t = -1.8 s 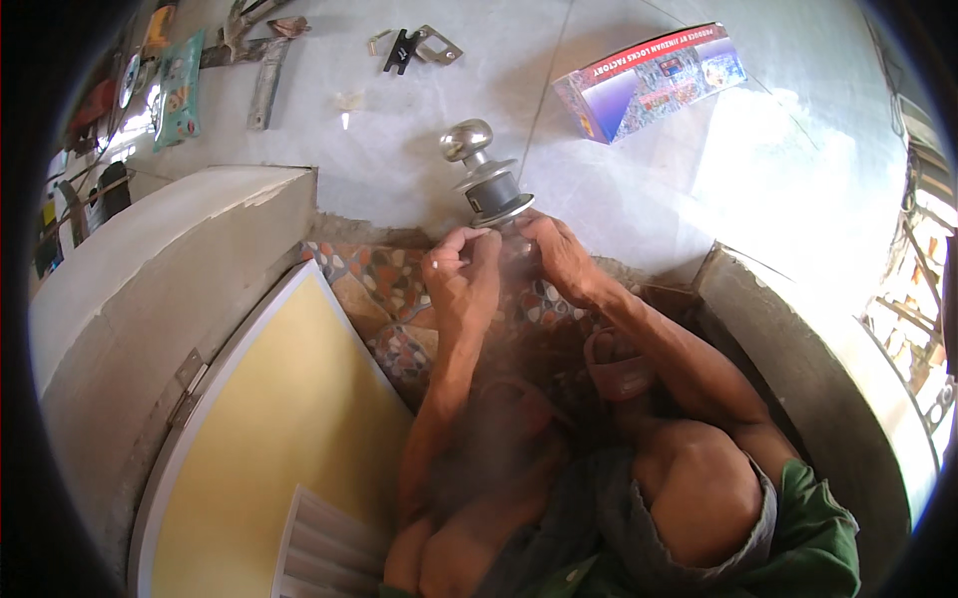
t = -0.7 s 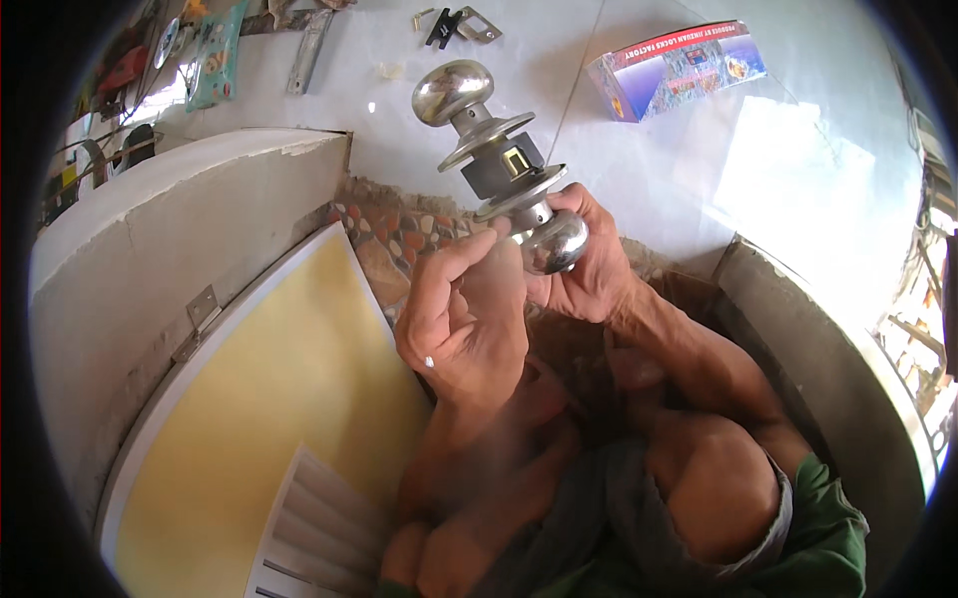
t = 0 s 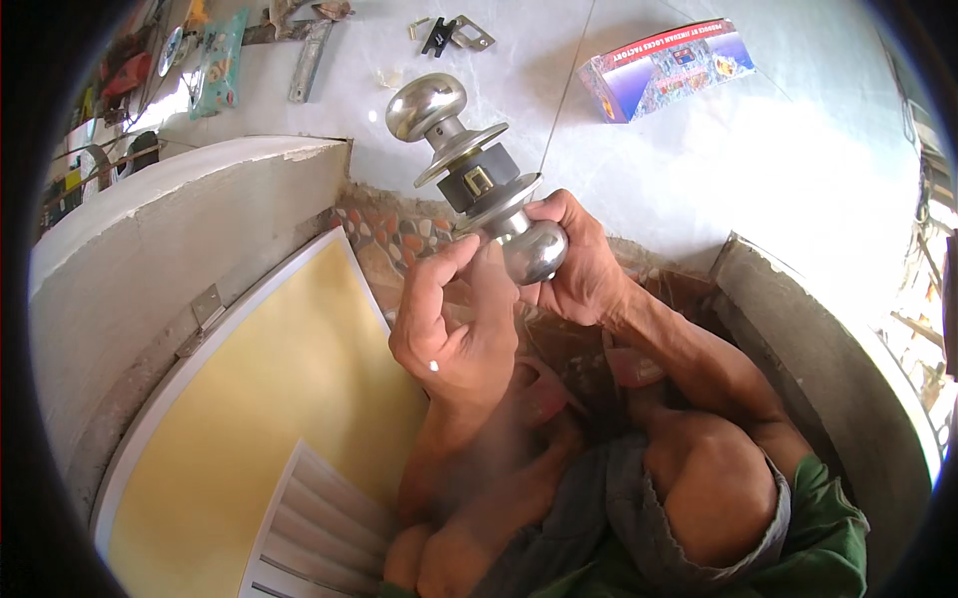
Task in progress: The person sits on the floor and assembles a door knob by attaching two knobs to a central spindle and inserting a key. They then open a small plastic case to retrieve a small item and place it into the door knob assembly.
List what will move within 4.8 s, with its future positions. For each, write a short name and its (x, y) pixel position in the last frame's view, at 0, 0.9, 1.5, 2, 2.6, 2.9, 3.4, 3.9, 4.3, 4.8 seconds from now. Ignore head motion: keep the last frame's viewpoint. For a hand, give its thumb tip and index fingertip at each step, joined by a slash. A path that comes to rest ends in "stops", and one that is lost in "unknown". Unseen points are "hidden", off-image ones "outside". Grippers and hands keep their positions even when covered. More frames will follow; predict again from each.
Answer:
silver double door knob assembly: (479, 178) (476, 186) (479, 182) (520, 160) (525, 199) stops
small metal pin key with loop: hidden hidden hidden hidden (484, 315) (491, 363) (471, 311) (468, 299) hidden hidden
left hand: (488, 252)/(473, 243) (492, 261)/(469, 256) (485, 258)/(477, 254) (465, 251)/(462, 251) (475, 328)/(473, 312) (483, 378)/(477, 359) (455, 325)/(457, 319) (460, 328)/(468, 323) (462, 342)/(475, 342) (480, 307)/(470, 297)
right hand: (531, 198)/(470, 230) (526, 208)/(482, 229) (526, 203)/(483, 228) (554, 176)/(551, 188) (494, 301)/(477, 288) (498, 350)/(494, 346) (491, 315)/(487, 303) (494, 326)/(495, 316) (495, 341)/(497, 346) (515, 298)/(506, 289)

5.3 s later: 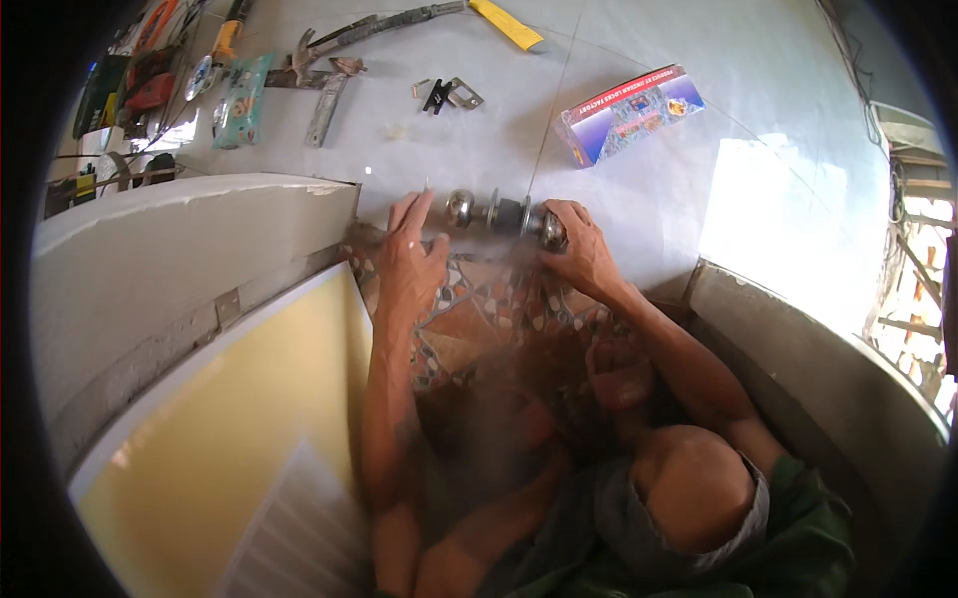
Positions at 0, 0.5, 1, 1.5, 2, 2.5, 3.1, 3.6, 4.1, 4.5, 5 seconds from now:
silver double door knob assembly: (507, 217) (509, 217) (488, 281) (475, 312) (467, 309) (440, 324) (532, 241) stops
left hand: (436, 229)/(431, 200) (506, 281)/(468, 237) (447, 315)/(462, 304) (404, 348)/(436, 329) (476, 373)/(418, 335) (470, 380)/(391, 358) (507, 315)/(481, 288) (506, 289)/(501, 277) (514, 286)/(513, 274) stops
right hand: (538, 255)/(544, 204) (545, 184)/(524, 179) (524, 229)/(491, 190) (535, 299)/(473, 199) (498, 272)/(465, 211) (496, 352)/(437, 330) (529, 297)/(514, 265) (547, 297)/(541, 279) (541, 299)/(530, 282) (533, 306)/(527, 284) (528, 309)/(526, 286)

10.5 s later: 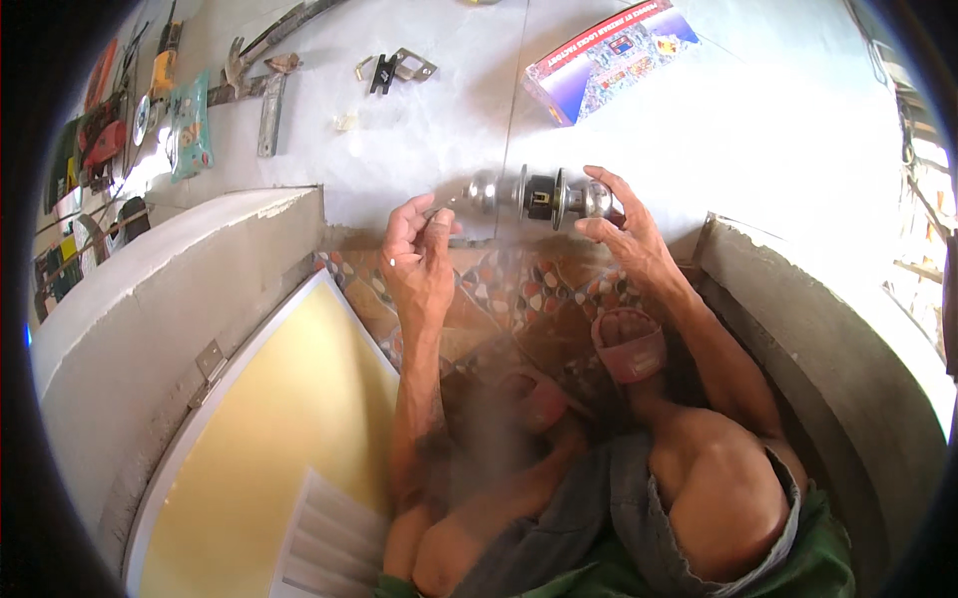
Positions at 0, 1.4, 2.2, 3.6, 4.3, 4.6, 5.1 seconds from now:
silver double door knob assembly: (540, 197) (484, 229) (494, 227) (486, 228) stops
small metal pin key with loop: (445, 206) (472, 285) hidden hidden hidden hidden hidden
left hand: (443, 211)/(437, 203) (468, 299)/(463, 286) (483, 269)/(477, 272) (480, 270)/(476, 268) (474, 273)/(471, 270) (479, 269)/(474, 264) (482, 271)/(480, 263)
right hand: (584, 225)/(590, 173) (503, 290)/(487, 268) (504, 294)/(489, 266) (504, 271)/(484, 266) (507, 262)/(486, 268) (505, 262)/(484, 272) (500, 266)/(484, 274)

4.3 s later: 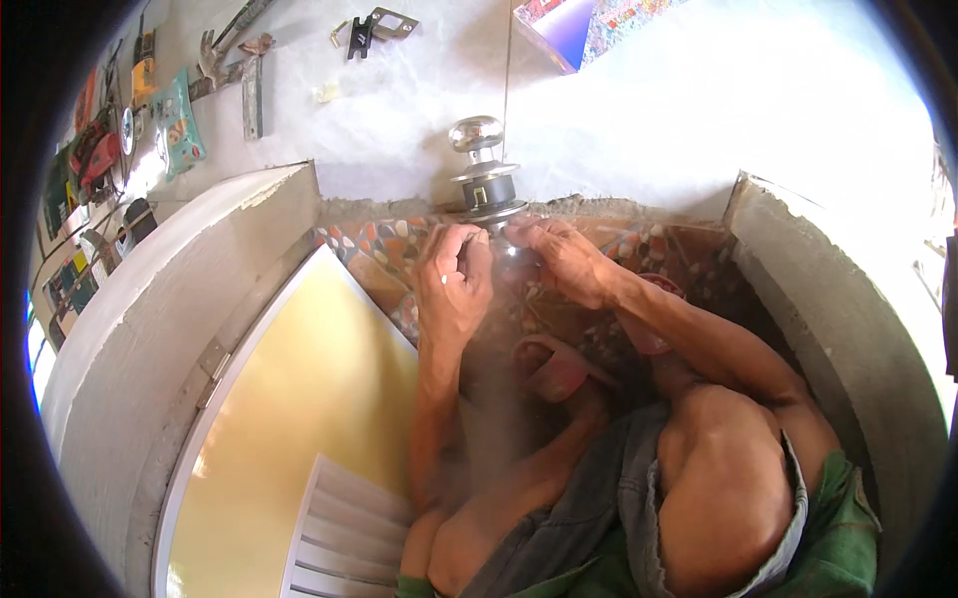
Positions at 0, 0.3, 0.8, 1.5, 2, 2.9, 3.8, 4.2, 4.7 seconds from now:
silver double door knob assembly: (489, 191) (491, 191) (492, 192) (492, 183) (498, 189) (430, 198) (511, 290) (519, 308) (515, 328)
left hand: (480, 239)/(477, 235) (484, 235)/(479, 229) (488, 237)/(485, 228) (487, 234)/(487, 223) (443, 236)/(445, 235) (400, 248)/(423, 196) (499, 359)/(450, 297) (516, 357)/(475, 299) (496, 347)/(484, 313)
right hand: (515, 226)/(495, 231) (514, 226)/(494, 235) (509, 230)/(492, 238) (501, 235)/(508, 215) (509, 244)/(492, 222) (461, 291)/(440, 235) (551, 236)/(537, 233) (536, 273)/(518, 270) (551, 354)/(502, 290)

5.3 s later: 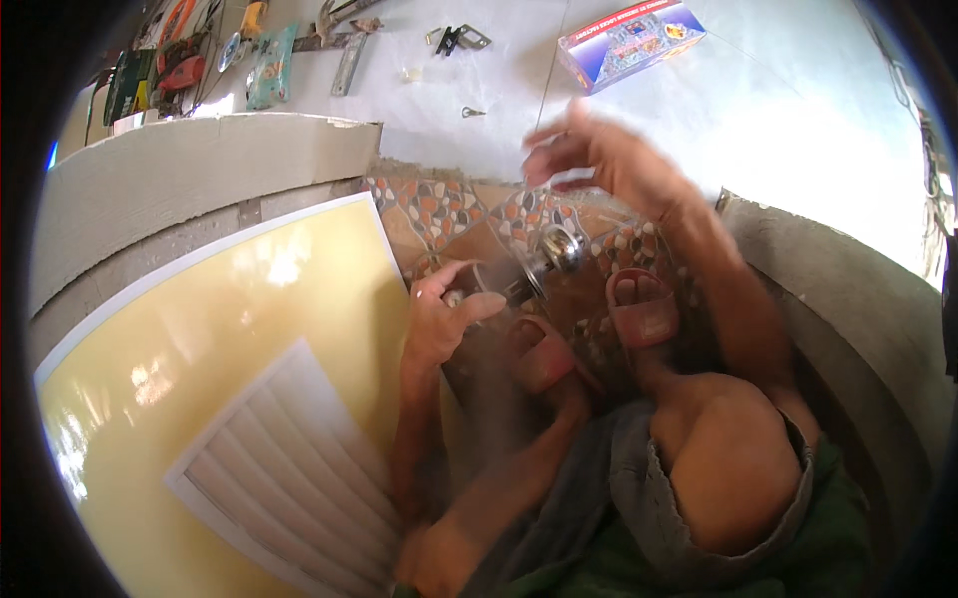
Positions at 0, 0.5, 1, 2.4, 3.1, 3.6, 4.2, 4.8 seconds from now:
silver double door knob assembly: (507, 280) (499, 281) (505, 278) (495, 270) (442, 225) (454, 223) (432, 238) (449, 224)
left hand: (496, 296)/(487, 268) (489, 303)/(475, 272) (497, 299)/(482, 262) (468, 284)/(476, 258) (409, 247)/(430, 237) (418, 243)/(439, 237) (384, 271)/(414, 246) (404, 247)/(427, 238)
right hand: (579, 91)/(528, 146) (599, 59)/(518, 119) (683, 32)/(598, 7) (613, 149)/(512, 161) (570, 134)/(502, 170) (570, 153)/(530, 192) (555, 141)/(505, 186) (603, 133)/(552, 167)

